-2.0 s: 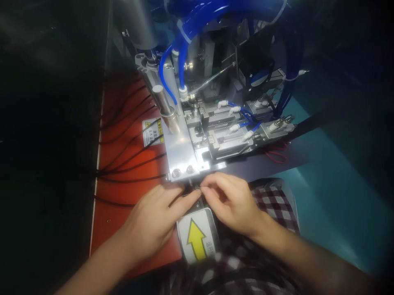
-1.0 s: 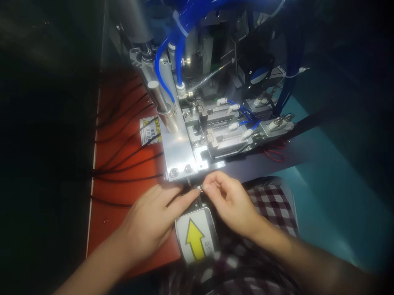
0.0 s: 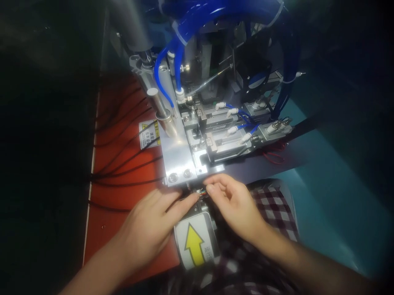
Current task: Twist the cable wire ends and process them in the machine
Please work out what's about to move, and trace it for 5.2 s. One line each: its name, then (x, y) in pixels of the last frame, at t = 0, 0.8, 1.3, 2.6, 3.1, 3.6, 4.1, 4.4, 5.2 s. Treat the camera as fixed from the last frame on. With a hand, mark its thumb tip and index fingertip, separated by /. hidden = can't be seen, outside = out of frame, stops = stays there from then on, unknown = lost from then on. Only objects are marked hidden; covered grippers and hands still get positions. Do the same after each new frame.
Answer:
black cable with stripped wire ends: (113, 209) (111, 210) (112, 208) (101, 216) (78, 241) (69, 248) (74, 237) (70, 249) (63, 257)
left hand: (169, 209)/(194, 196) (169, 208)/(195, 195) (170, 209)/(190, 199) (156, 214)/(171, 209) (146, 224)/(169, 208) (150, 221)/(162, 215) (135, 226)/(159, 208) (128, 229)/(158, 208) (134, 228)/(155, 213)
right hand: (207, 186)/(204, 189) (206, 181)/(213, 195) (201, 185)/(206, 198) (203, 189)/(206, 199) (198, 195)/(205, 199) (208, 191)/(208, 200) (202, 191)/(206, 200) (205, 189)/(208, 205) (203, 192)/(210, 204)

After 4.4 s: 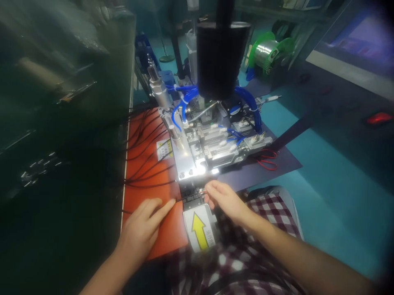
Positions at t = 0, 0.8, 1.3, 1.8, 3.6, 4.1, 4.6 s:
black cable with stripped wire ends: (128, 212) (126, 215) (115, 219) (107, 224) (108, 192) (131, 209) (131, 209)
left hand: (152, 215)/(172, 201) (157, 213)/(170, 203) (151, 215)/(165, 208) (144, 218)/(159, 214) (157, 192)/(155, 183) outside unknown
right hand: (204, 185)/(208, 197) (203, 187)/(209, 196) (232, 197)/(236, 210) (234, 224)/(242, 234) unknown

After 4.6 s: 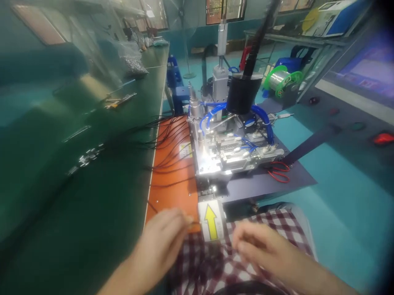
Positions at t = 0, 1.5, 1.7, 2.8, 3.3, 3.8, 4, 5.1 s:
black cable with stripped wire ends: hidden (157, 217) (157, 202) (165, 196) stops
right hand: (237, 247)/(237, 256) (215, 211)/(220, 220) (214, 217)/(215, 224) (211, 196)/(213, 199) (211, 194)/(214, 201) (214, 198)/(215, 205) (215, 198)/(214, 200) (213, 196)/(214, 203)

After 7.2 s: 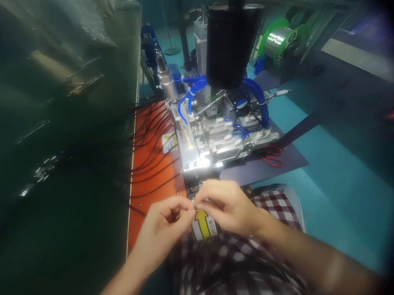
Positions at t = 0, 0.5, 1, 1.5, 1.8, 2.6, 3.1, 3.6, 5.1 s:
black cable with stripped wire ends: (139, 211) (139, 209) (139, 208) (140, 208) (140, 206) (140, 207) (142, 206) (146, 204) (146, 200)
left hand: (197, 210)/(195, 220) (196, 206)/(195, 215) (195, 205)/(195, 211) (196, 205)/(196, 213) (195, 202)/(195, 210) (198, 202)/(198, 211) (199, 199)/(200, 209) (203, 196)/(203, 204) (205, 196)/(204, 205)
right hand: (202, 204)/(196, 213) (200, 204)/(202, 209) (198, 205)/(200, 207) (199, 205)/(202, 208) (201, 204)/(204, 210) (202, 194)/(201, 201) (207, 187)/(207, 197) stops

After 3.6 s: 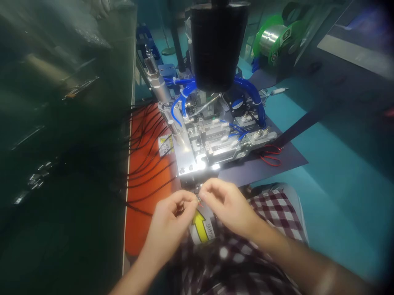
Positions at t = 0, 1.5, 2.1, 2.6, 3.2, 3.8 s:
right hand: (201, 193)/(202, 200) (203, 193)/(204, 201) (199, 198)/(202, 202) (197, 201)/(201, 203) (202, 193)/(200, 197) (202, 191)/(204, 200)

